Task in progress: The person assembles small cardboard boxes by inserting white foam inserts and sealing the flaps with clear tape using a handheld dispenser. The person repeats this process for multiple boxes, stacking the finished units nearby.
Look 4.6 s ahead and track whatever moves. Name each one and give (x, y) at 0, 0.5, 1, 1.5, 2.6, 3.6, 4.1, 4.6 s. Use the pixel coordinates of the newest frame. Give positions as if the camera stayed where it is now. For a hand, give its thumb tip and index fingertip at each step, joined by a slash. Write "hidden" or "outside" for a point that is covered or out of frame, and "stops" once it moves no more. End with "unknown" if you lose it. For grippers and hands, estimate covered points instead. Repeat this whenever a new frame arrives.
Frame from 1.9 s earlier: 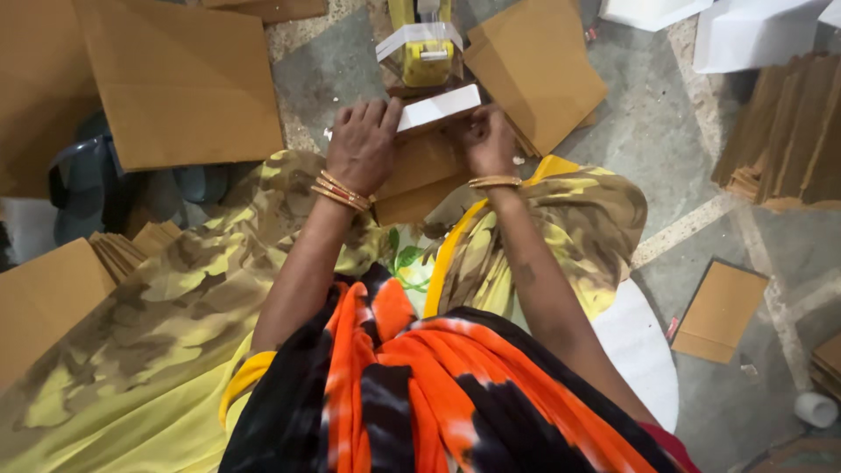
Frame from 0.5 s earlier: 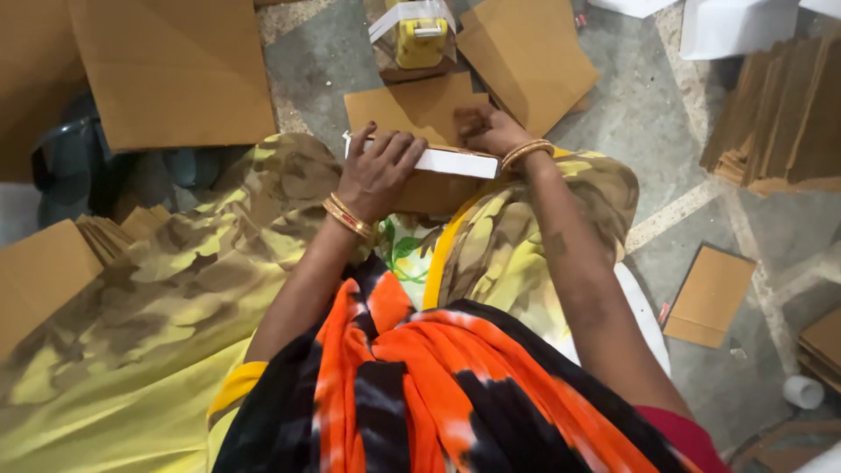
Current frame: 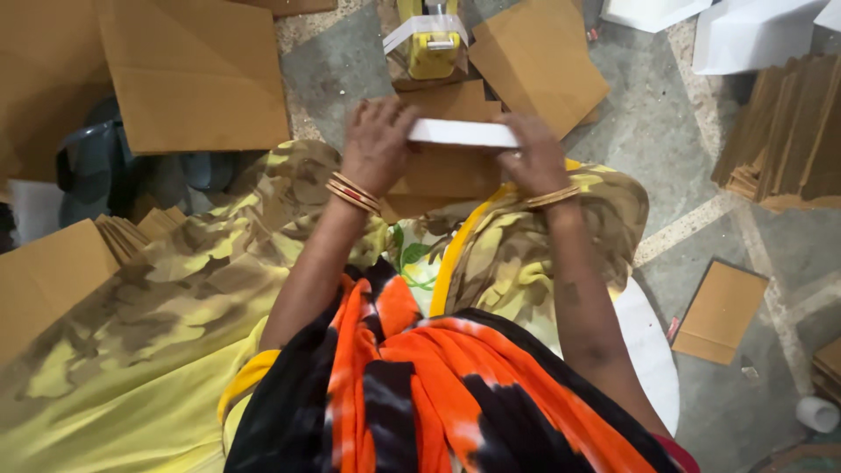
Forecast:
cardboard-covered white foam corner piece: (453, 151) (460, 147) (481, 124) (487, 116) (470, 172) (173, 103) hidden hidden
white folded foam insert: hidden hidden hidden hidden hidden hidden outside (519, 19)
brown cardboard sheet: (444, 102) (444, 102) (444, 102) (444, 102) (444, 102) (444, 102) (444, 102) (436, 79)
left hand: (414, 144)/(416, 112) (400, 140)/(406, 112) (421, 120)/(427, 90) (435, 126)/(429, 95) (428, 174)/(426, 133) (308, 119)/(290, 88) (399, 130)/(380, 85) (408, 159)/(393, 88)
right hand: (500, 157)/(494, 122) (462, 27)/(461, 32) (440, 147)/(436, 141) (440, 144)/(441, 135) (436, 125)/(451, 63) (626, 72)/(639, 59) outside unknown

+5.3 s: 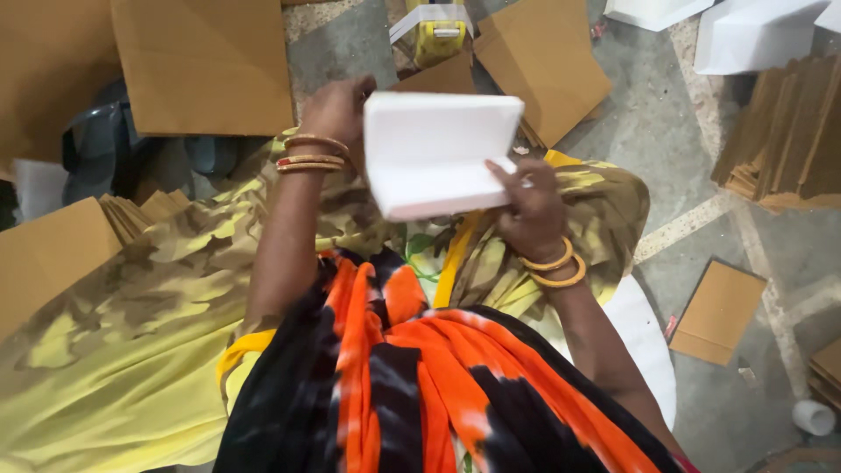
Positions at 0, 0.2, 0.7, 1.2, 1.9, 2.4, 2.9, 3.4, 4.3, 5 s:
white folded foam insert: (440, 151) (561, 88) (642, 82) (642, 85) (539, 89) (458, 140) (427, 178) (438, 153) (440, 136) (440, 132)
brown cardboard sheet: (427, 79) (417, 139) (413, 123) (417, 141) (409, 149) (376, 159) (439, 103) (442, 102) (458, 84) (445, 82)
creased brown cardboard sheet: (544, 63) (544, 63) (544, 63) (544, 63) (544, 63) (544, 63) (544, 63) (544, 63) (554, 49) (561, 58)
left hand: (374, 115)/(371, 97) (375, 129)/(369, 99) (343, 139)/(354, 117) (347, 130)/(353, 123) (378, 136)/(351, 74) (377, 127)/(368, 96) (419, 156)/(400, 100) (409, 148)/(418, 123) (426, 131)/(423, 101) (427, 128)/(424, 96)
right hand: (512, 198)/(496, 164) (556, 170)/(572, 146) (570, 167)/(584, 145) (572, 164)/(593, 142) (524, 168)/(548, 136) (505, 174)/(514, 154) (474, 200)/(463, 156) (502, 146)/(528, 96) (535, 113)/(550, 74) (578, 79)/(573, 51)

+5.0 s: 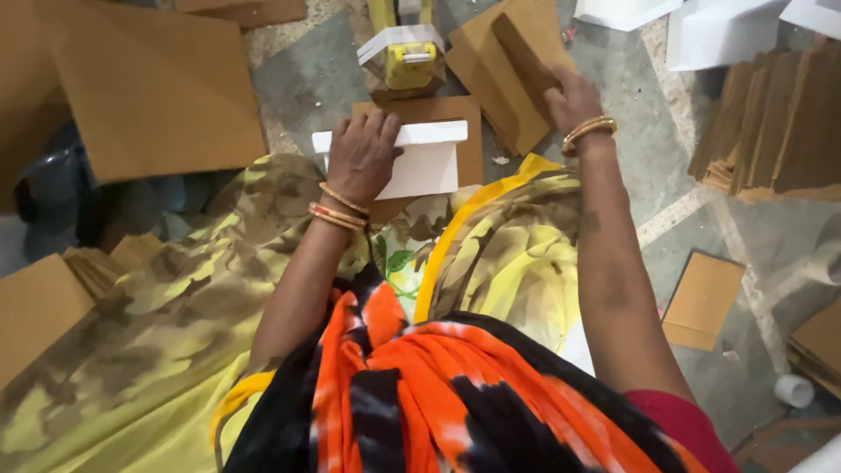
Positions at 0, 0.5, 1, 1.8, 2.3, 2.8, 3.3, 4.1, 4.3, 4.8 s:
white folded foam insert: (414, 154) (321, 139) (429, 125) (409, 132) (407, 128) (402, 126) (403, 117) (403, 123) (403, 122) (424, 162)
brown cardboard sheet: (414, 116) (419, 113) (424, 111) (415, 114) (416, 108) hidden hidden hidden hidden (430, 146)
creased brown cardboard sheet: (528, 68) (377, 212) (384, 197) (407, 184) (409, 178) (398, 165) (392, 165) (386, 165) (385, 159) (412, 196)
left hand: (401, 150)/(395, 120) (394, 136)/(394, 123) (396, 137)/(392, 110) (398, 149)/(389, 121) (392, 141)/(391, 115) (390, 134)/(390, 115) (392, 128)/(388, 113) (391, 133)/(387, 116) (389, 134)/(389, 118) (409, 170)/(414, 145)
right hand: (546, 89)/(540, 62) (447, 202)/(427, 181) (424, 213)/(405, 181) (464, 154)/(480, 102) (423, 143)/(442, 106) (467, 61)/(459, 54) (439, 157)/(437, 156) (461, 98)/(460, 49) (430, 91)/(441, 32) (451, 144)/(445, 99)

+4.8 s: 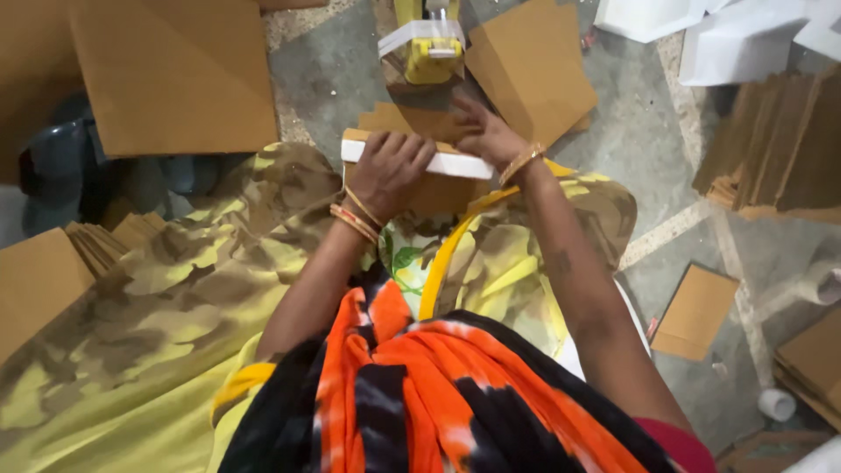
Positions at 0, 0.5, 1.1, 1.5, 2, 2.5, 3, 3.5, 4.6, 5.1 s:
white folded foam insert: (434, 160) (432, 139) (456, 131) (478, 114) (478, 109) (483, 120) (462, 158) (471, 164) (413, 123) (409, 110)
brown cardboard sheet: (440, 145) (438, 122) hidden hidden hidden hidden hidden hidden hidden hidden
creased brown cardboard sheet: (434, 192) (434, 180) (453, 172) (485, 155) (485, 150) (457, 167) (450, 194) (447, 201) (424, 165) (416, 160)
left hand: (420, 167)/(427, 143) (418, 150)/(417, 127) (396, 147)/(405, 122) (413, 127)/(419, 100) (427, 133)/(421, 105) (427, 143)/(419, 105) (425, 175)/(414, 142) (417, 177)/(420, 149) (384, 139)/(390, 113) (382, 129)/(389, 103)
right hand: (460, 144)/(457, 99) (472, 166)/(464, 130) (450, 49)/(448, 48) (431, 151)/(428, 143) (432, 149)/(434, 140) (431, 96)/(453, 24) (430, 136)/(454, 62) (427, 135)/(457, 76) (467, 38)/(458, 37) (449, 152)/(446, 152)

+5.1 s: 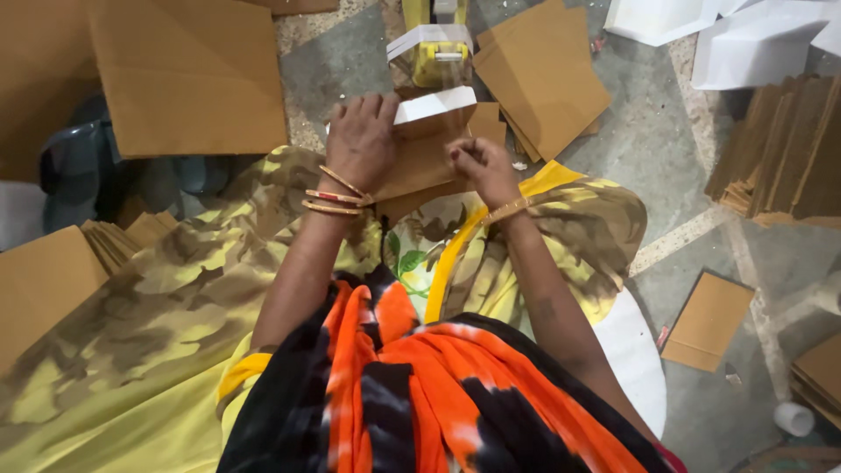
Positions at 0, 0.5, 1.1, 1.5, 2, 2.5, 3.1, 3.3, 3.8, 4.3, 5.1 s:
white folded foam insert: (414, 110) (410, 119) (409, 121) (427, 164) (427, 157) (463, 134) (471, 123) (457, 126) stops
brown cardboard sheet: hidden hidden hidden (433, 144) (435, 142) (456, 118) (465, 108) hidden hidden hidden hidden
creased brown cardboard sheet: (420, 160) (418, 166) (423, 161) (431, 192) (432, 190) (459, 174) (447, 165) stops
left hand: (387, 130)/(394, 104) (392, 142)/(393, 108) (384, 140)/(396, 111) (406, 179)/(410, 142) (407, 166)/(418, 139) (401, 150)/(401, 120) (403, 137)/(405, 110) stops
right hand: (454, 153)/(451, 152) (452, 136)/(474, 121) (445, 90)/(459, 25) (462, 140)/(474, 85) (464, 145)/(471, 110) (515, 107)/(504, 76) (437, 161)/(432, 157) (472, 90)/(463, 88) (440, 20)/(443, 32) (428, 27)/(456, 44) (425, 25)/(447, 22)

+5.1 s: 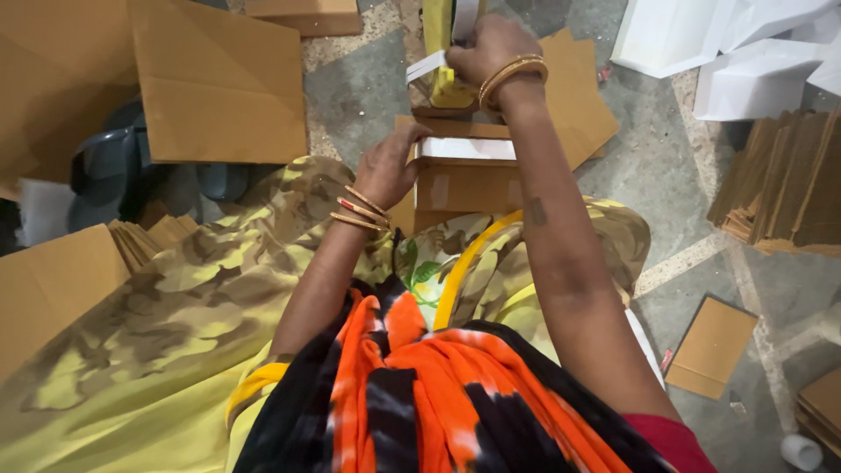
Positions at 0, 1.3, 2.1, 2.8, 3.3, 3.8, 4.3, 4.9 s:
yellow tape dispenser: (447, 55) (447, 55) (447, 55) (455, 14) (452, 3) stops
tape roll with white core: (465, 20) (465, 20) (465, 20) outside outside stops
left hand: (421, 159)/(425, 131) (419, 161)/(424, 133) (423, 170)/(425, 144) (430, 173)/(429, 145) stops
right hand: (452, 52)/(473, 50) (460, 158)/(468, 152) (444, 218)/(429, 203) outside outside outside outside outside

